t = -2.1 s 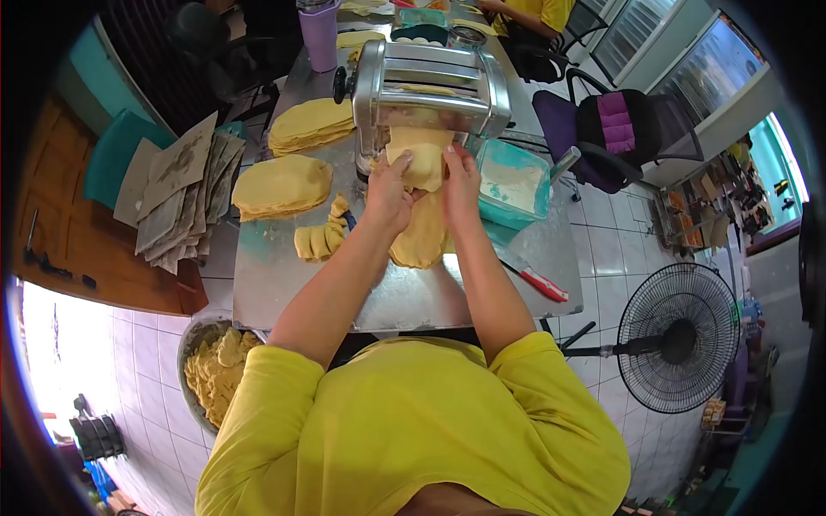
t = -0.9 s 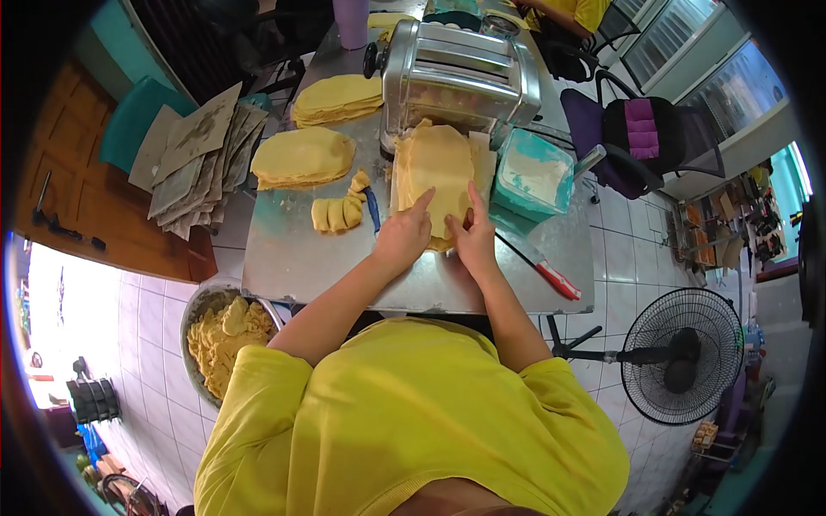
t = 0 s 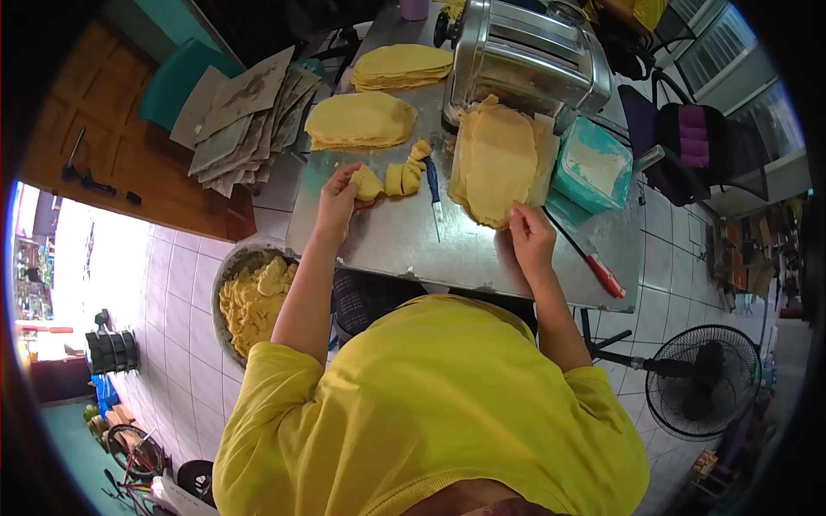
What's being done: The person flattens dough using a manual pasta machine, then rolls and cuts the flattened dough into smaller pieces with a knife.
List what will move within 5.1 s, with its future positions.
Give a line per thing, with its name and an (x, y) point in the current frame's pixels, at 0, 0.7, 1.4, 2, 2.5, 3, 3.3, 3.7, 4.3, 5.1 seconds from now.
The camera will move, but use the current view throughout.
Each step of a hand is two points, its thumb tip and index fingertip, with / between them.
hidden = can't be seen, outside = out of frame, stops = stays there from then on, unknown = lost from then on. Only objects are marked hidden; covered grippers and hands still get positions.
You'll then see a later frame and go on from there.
yellow dough piece: (365, 184) (369, 228) (366, 203) (387, 205) (464, 194) (582, 156) (606, 151) (580, 39) (544, 45) (537, 42)
left hand: (360, 179)/(359, 164) (365, 219)/(373, 208) (372, 198)/(377, 194) (376, 188)/(383, 173) (462, 196)/(463, 193) (480, 187)/(478, 169) (505, 173)/(507, 153) (576, 39)/outside (525, 44)/(551, 23) (523, 46)/(531, 37)
right hand: (511, 212)/(514, 207) (381, 231)/(369, 209) (388, 203)/(383, 194) (396, 212)/(378, 196) (476, 199)/(476, 190) (583, 161)/(581, 159) (605, 157)/(603, 153) (585, 49)/(581, 40) (546, 53)/(543, 49) (545, 52)/(539, 43)

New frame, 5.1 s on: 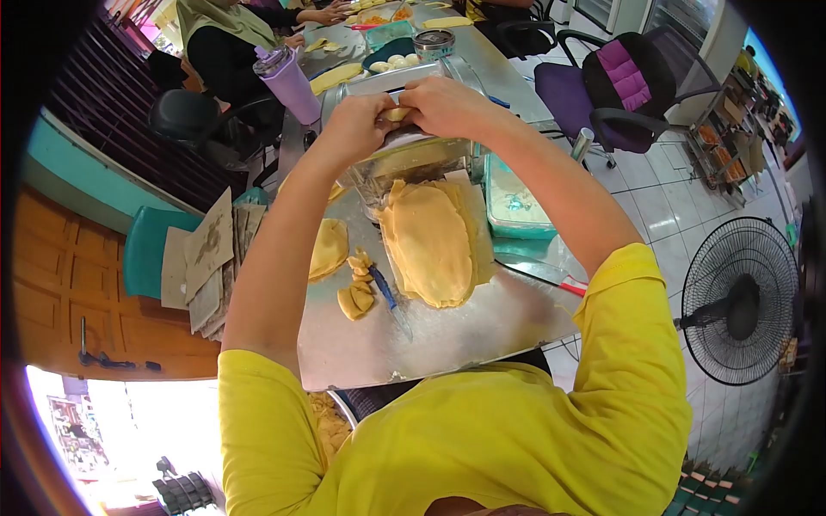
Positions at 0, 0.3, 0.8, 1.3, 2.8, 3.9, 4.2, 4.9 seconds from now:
yellow dough piece: (396, 114) (396, 116) (385, 122) (381, 126) (415, 199) (426, 256) (418, 261) (418, 261)
yellow dough piece: (347, 304) (347, 304) (347, 304) (347, 304) (347, 304) (347, 304) (347, 304) (326, 309)
left hand: (387, 124)/(392, 108) (384, 123)/(390, 111) (381, 125)/(390, 102) (427, 190)/(414, 177) (419, 201)/(416, 187) (446, 279)/(424, 251) unknown
right hand: (412, 115)/(405, 107) (413, 115)/(401, 111) (405, 117)/(405, 113) (406, 119)/(406, 116) (407, 111)/(389, 114) (410, 83)/(399, 76) unknown

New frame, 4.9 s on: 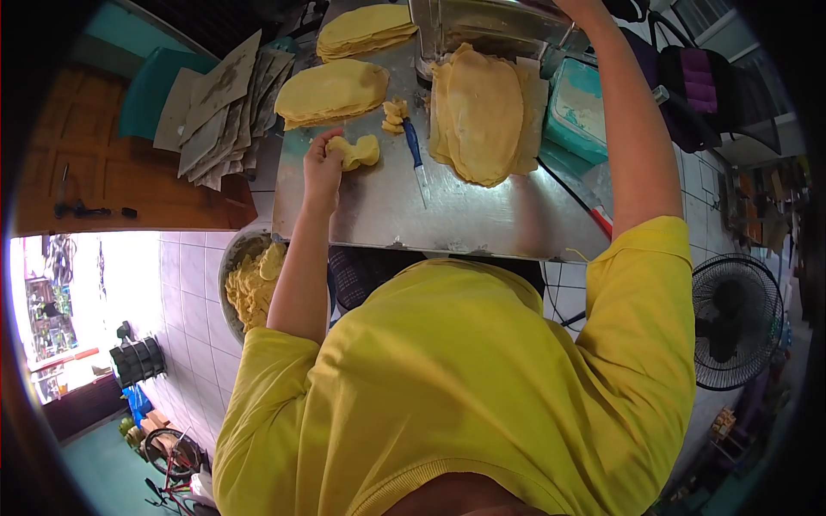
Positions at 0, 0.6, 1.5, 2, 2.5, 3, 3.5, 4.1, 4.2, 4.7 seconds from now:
yellow dough piece: (341, 152) (352, 153) (336, 158) (365, 143) (358, 163) (353, 137) (430, 94) (501, 43) outside outside
left hand: (340, 150)/(342, 131) (356, 148)/(351, 134) (340, 152)/(339, 136) (373, 136)/(378, 124) (366, 156)/(361, 150) (343, 132)/(358, 119) (424, 106)/(423, 94) (487, 59)/(483, 43) (500, 8)/outside outside
right hand: outside outside (364, 156)/(349, 136) (391, 151)/(369, 129) (393, 157)/(384, 149) (398, 126)/(379, 101) (439, 103)/(432, 87) (508, 55)/(500, 30) (524, 11)/outside outside

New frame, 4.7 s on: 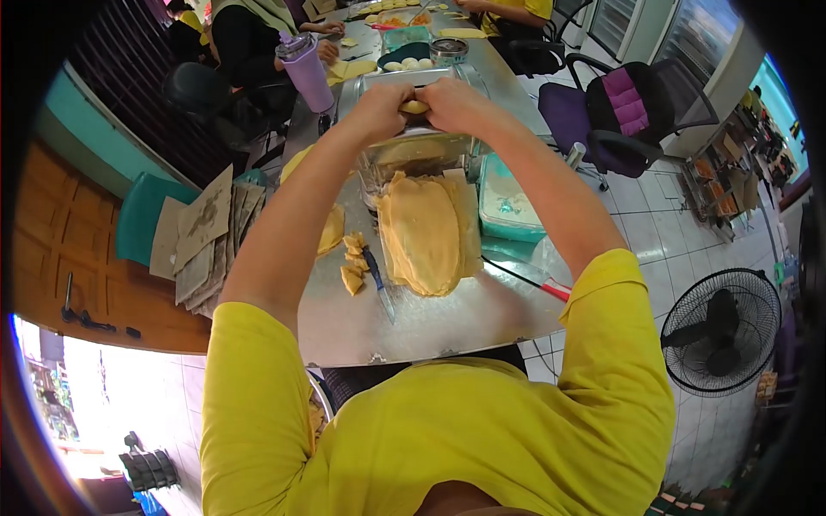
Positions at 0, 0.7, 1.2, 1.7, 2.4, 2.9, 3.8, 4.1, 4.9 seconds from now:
yellow dough piece: (414, 107) (413, 105) (417, 105) (400, 115) (428, 167) (426, 174) (425, 194) (424, 197) (425, 232)
left hand: (404, 114)/(414, 100) (405, 114)/(400, 102) (399, 112)/(402, 102) (420, 170)/(407, 162) (416, 167)/(399, 161) (411, 180)/(400, 164) (419, 230)/(398, 199) (419, 238)/(398, 208) (403, 287)/(382, 261)
right hand: (431, 111)/(422, 108) (421, 109)/(422, 107) (418, 107)/(422, 103) (401, 114)/(406, 111) (390, 117)/(401, 114) (390, 115)/(402, 113) (392, 104)/(399, 88) stops

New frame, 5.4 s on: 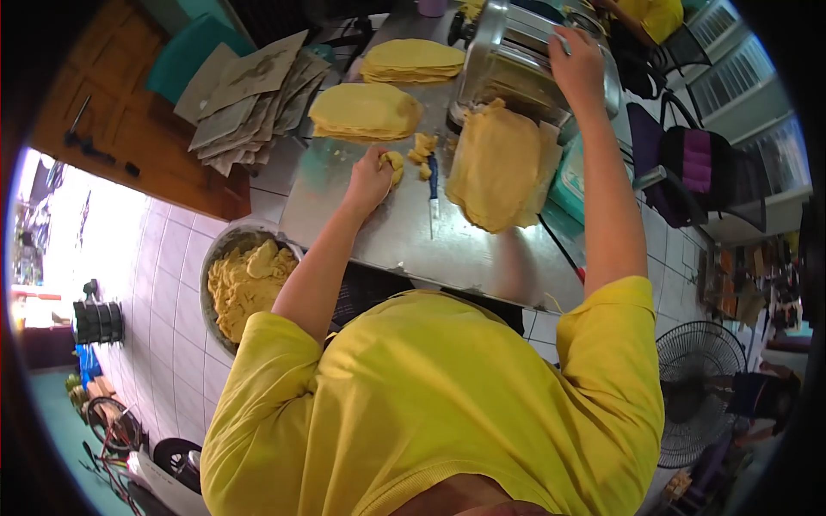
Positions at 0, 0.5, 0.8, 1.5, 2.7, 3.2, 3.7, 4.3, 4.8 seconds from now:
yellow dough piece: (392, 165) (390, 182) (384, 173) (439, 175) (642, 139) (546, 50) (547, 49) (543, 49) hidden
left hand: (388, 164)/(389, 154) (380, 177)/(387, 159) (378, 178)/(381, 159) (439, 182)/(441, 179) (528, 121)/(528, 95) (537, 53)/(545, 44) (538, 50)/(559, 30) (540, 54)/(543, 42) (546, 68)/(559, 59)
right hand: (540, 45)/(546, 30) (390, 173)/(384, 170) (394, 178)/(399, 170) (446, 181)/(447, 173) (645, 143)/(645, 137) (556, 62)/(550, 55) (557, 62)/(553, 57) (554, 59)/(554, 53) (549, 59)/(554, 56)

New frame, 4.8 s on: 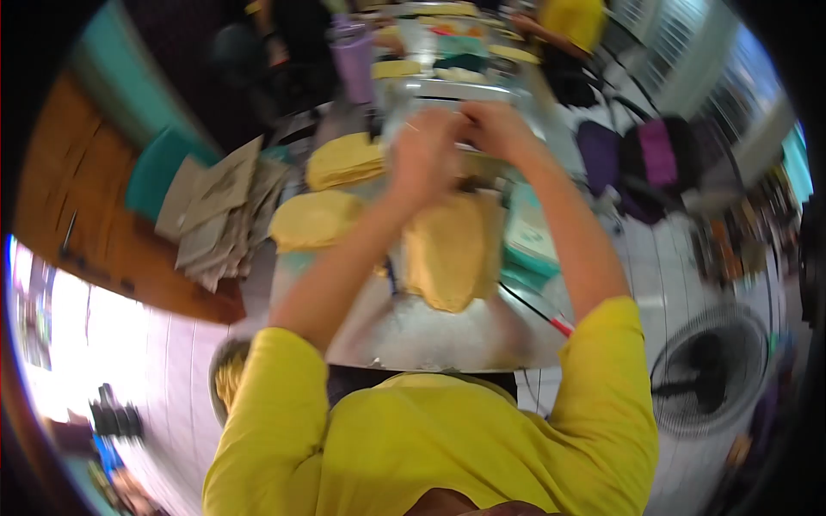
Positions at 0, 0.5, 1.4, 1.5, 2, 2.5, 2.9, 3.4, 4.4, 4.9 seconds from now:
yellow dough piece: hidden hidden (453, 194) (453, 196) (446, 208) (448, 221) (449, 248) (448, 250) (449, 248) (431, 257)
stack of yellow dough sheets: (444, 252) (444, 252) (444, 252) (444, 252) (444, 252) (444, 252) (444, 252) (444, 252) (428, 253) (400, 264)
left hand: (456, 144)/(464, 131) (451, 168)/(436, 160) (451, 183)/(452, 178) (447, 187)/(452, 183) (433, 214)/(448, 208) (436, 250)/(442, 240) (436, 293)/(419, 260) (387, 258)/(378, 230) (386, 258)/(376, 245) (362, 243)/(355, 237)
right hand: (461, 128)/(467, 123) (444, 120)/(446, 116) (435, 125)/(450, 126) (431, 126)/(448, 126) (475, 212)/(484, 199) (457, 248)/(461, 237) (455, 278)/(476, 248) (463, 285)/(488, 261) (453, 273)/(473, 267) (440, 257)/(457, 238)

